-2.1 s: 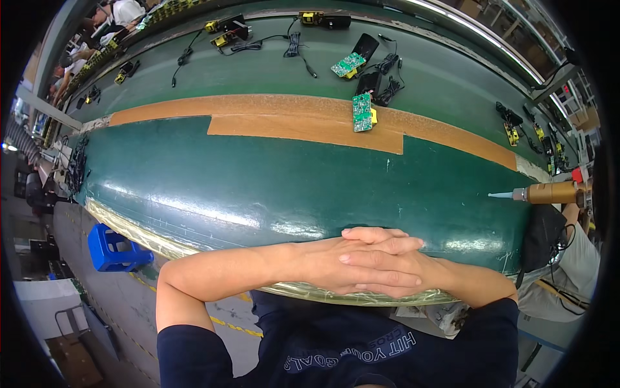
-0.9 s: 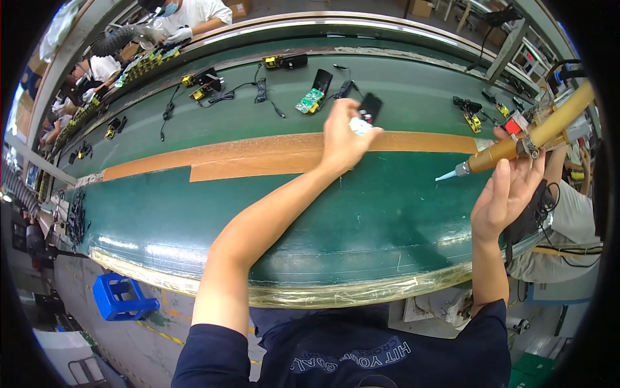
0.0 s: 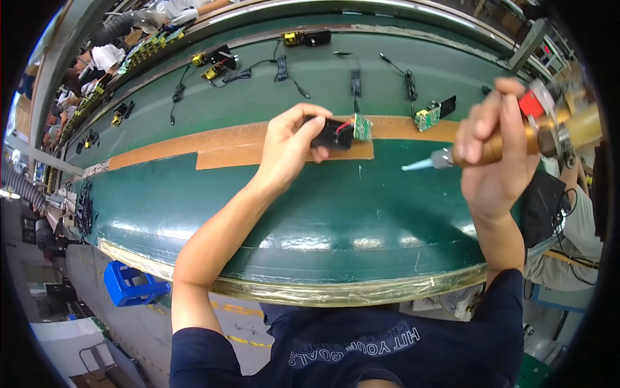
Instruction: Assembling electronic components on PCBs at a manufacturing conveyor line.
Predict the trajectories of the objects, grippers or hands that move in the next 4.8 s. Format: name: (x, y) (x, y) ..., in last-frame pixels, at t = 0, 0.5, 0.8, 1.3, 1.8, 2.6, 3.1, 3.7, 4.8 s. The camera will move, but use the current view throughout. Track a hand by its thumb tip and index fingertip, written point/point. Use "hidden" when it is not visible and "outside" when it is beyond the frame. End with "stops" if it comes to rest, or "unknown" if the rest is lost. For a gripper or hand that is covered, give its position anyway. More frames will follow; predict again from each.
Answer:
glue dispenser with blue nozzle: (513, 143) (517, 167) (519, 168) (516, 163) (526, 151) (531, 144) (519, 178) (504, 190) (528, 197)
black adapter with circuit board and cable: (341, 133) (367, 188) (372, 192) (380, 199) (390, 155) (445, 94) stops
black adapter with circuit board and cable: (306, 39) (306, 39) (306, 39) (306, 39) (306, 39) (348, 57) (347, 209) (348, 210) (385, 55)
left hand: (320, 121)/(327, 120) (363, 173)/(371, 172) (369, 176)/(377, 175) (375, 179)/(382, 179) (379, 125)/(385, 131) (348, 51)/(348, 47) (325, 206)/(335, 203) (324, 218)/(337, 214) (338, 94)/(336, 82)
right hand: (508, 104)/(493, 76) (515, 137)/(487, 104) (514, 140)/(489, 109) (508, 134)/(481, 104) (523, 118)/(506, 89) (532, 94)/(521, 76) (511, 156)/(485, 115) (492, 195)/(466, 155) (538, 216)/(523, 177)

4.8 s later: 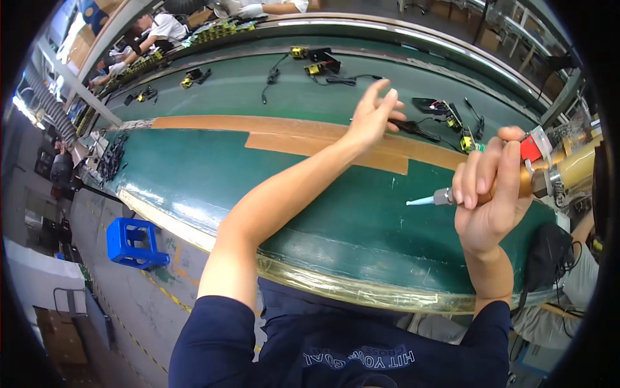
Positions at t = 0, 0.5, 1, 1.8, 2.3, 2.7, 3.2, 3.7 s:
glue dispenser with blue nozzle: (523, 182) (523, 142) (515, 145) (506, 188) (506, 180) (502, 178) (510, 158) (472, 121)
black adapter with circuit board and cable: (323, 67) (335, 84) (341, 97) (390, 213) (388, 215) (389, 215) (431, 112) (431, 112)
black adapter with circuit board and cable: (310, 53) (310, 53) (310, 53) (310, 53) (310, 53) (310, 53) (310, 53) (320, 39)
left hand: (389, 98)/(388, 90) (330, 64)/(317, 55) (325, 90)/(326, 86) (388, 184)/(395, 186) (389, 184)/(395, 187) (387, 181)/(392, 187) (345, 76)/(335, 63) (342, 51)/(333, 39)
right hand: (515, 148)/(500, 121) (512, 114)/(498, 94) (511, 119)/(495, 97) (495, 155)/(479, 132) (499, 150)/(483, 126) (498, 148)/(481, 123) (506, 130)/(491, 102) (487, 105)/(476, 117)

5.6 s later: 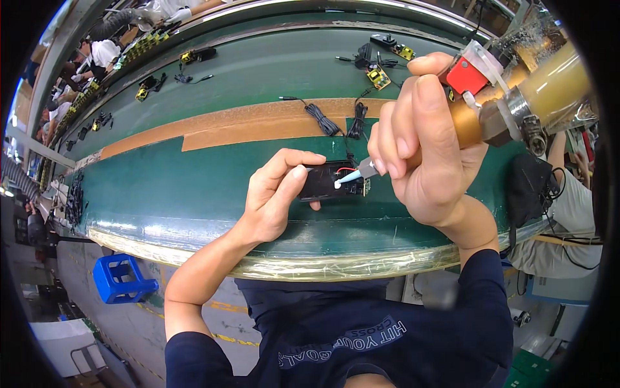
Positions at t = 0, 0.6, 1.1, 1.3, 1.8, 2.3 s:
glue dispenser with blue nozzle: (470, 124) (476, 120) (486, 119) (486, 103) (487, 97) (519, 127)
black adapter with circuit board and cable: (332, 181) (333, 185) (325, 66) stops
left hand: (304, 171)/(322, 161) (305, 172)/(323, 165) (277, 90)/(292, 88) (305, 110)/(310, 111) (300, 121)/(302, 124) (306, 116)/(306, 118)
right hand: (435, 81)/(413, 48) (430, 75)/(407, 38) (441, 76)/(407, 33) (431, 47)/(403, 10) (415, 86)/(462, 49) (331, 188)/(321, 167)

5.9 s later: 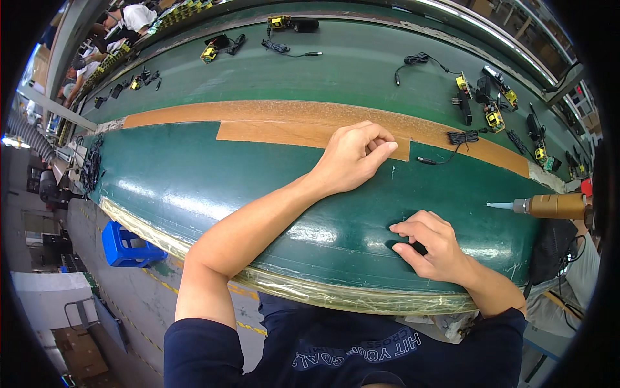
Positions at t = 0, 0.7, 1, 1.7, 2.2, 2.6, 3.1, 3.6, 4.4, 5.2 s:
glue dispenser with blue nozzle: (559, 206) (559, 206) (559, 206) (559, 206) (559, 206) (559, 206) (559, 206) (559, 206) (527, 191) (522, 207)
black adapter with circuit board and cable: (293, 23) (293, 23) (293, 23) (293, 23) (293, 23) (293, 23) (293, 23) (382, 93) (332, 108) (380, 212)
left hand: (388, 149)/(388, 147) (388, 149)/(387, 147) (389, 148)/(388, 147) (389, 149)/(388, 147) (385, 149)/(385, 147) (395, 141)/(398, 133) (330, 49)/(311, 40) (350, 107)/(345, 74) (297, 110)/(307, 95) (363, 201)/(379, 181)

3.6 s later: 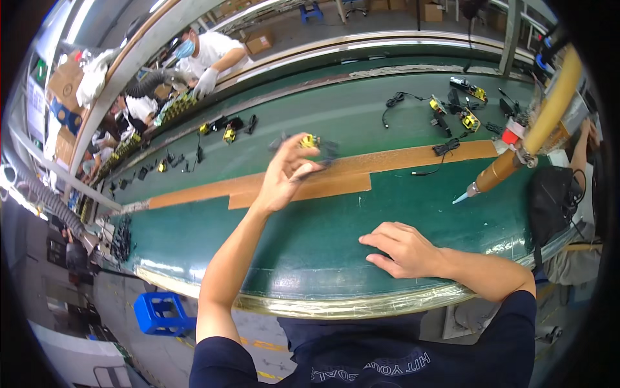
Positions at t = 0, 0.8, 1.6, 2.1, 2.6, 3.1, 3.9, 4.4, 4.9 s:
glue dispenser with blue nozzle: (499, 170) (450, 162) (436, 176) (440, 168) (441, 163) (440, 158) (443, 156) (444, 160) (437, 176)
black adapter with circuit board and cable: (308, 147) (291, 168) (325, 223) (333, 222) (334, 217) (367, 133) stops
black adapter with circuit board and cable: (232, 130) (232, 130) (232, 130) (232, 130) (232, 130) (232, 130) (281, 124) (341, 225) (323, 201)
left hand: (300, 161)/(294, 140) (276, 172)/(280, 160) (319, 216)/(327, 201) (322, 216)/(330, 202) (316, 200)/(324, 189) (246, 131)/(223, 128) (279, 136)/(271, 127) (313, 200)/(320, 198) (298, 195)/(299, 193)
right hand: (373, 258)/(366, 245) (416, 139)/(410, 111) (363, 166)/(345, 149) (370, 157)/(354, 140) (366, 159)/(344, 138) (359, 139)/(346, 116) (370, 131)/(353, 110) (374, 144)/(360, 123) (365, 168)/(349, 145)

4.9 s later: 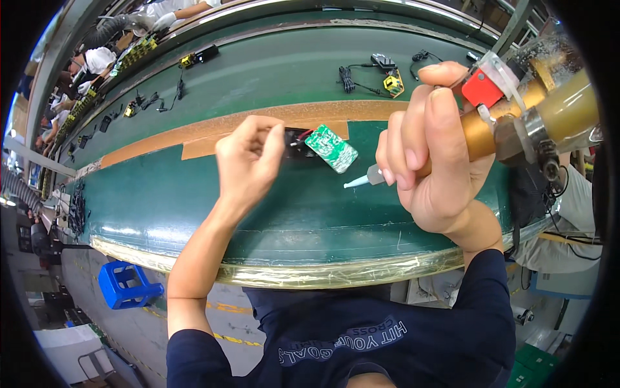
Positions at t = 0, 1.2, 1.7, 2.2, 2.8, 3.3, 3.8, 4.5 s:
glue dispenser with blue nozzle: (478, 134) (475, 128) (470, 135) (473, 139) (476, 143) (470, 139) (467, 133) (457, 140)
black adapter with circuit board and cable: (316, 146) (292, 152) (351, 191) (328, 182) (327, 170) (320, 173) (336, 175) (331, 183)
left hand: (281, 136)/(283, 133) (255, 145)/(256, 143) (317, 168)/(322, 163) (309, 159)/(316, 145) (297, 160)/(309, 156) (288, 162)/(303, 162) (312, 166)/(319, 146) (318, 177)/(322, 148)

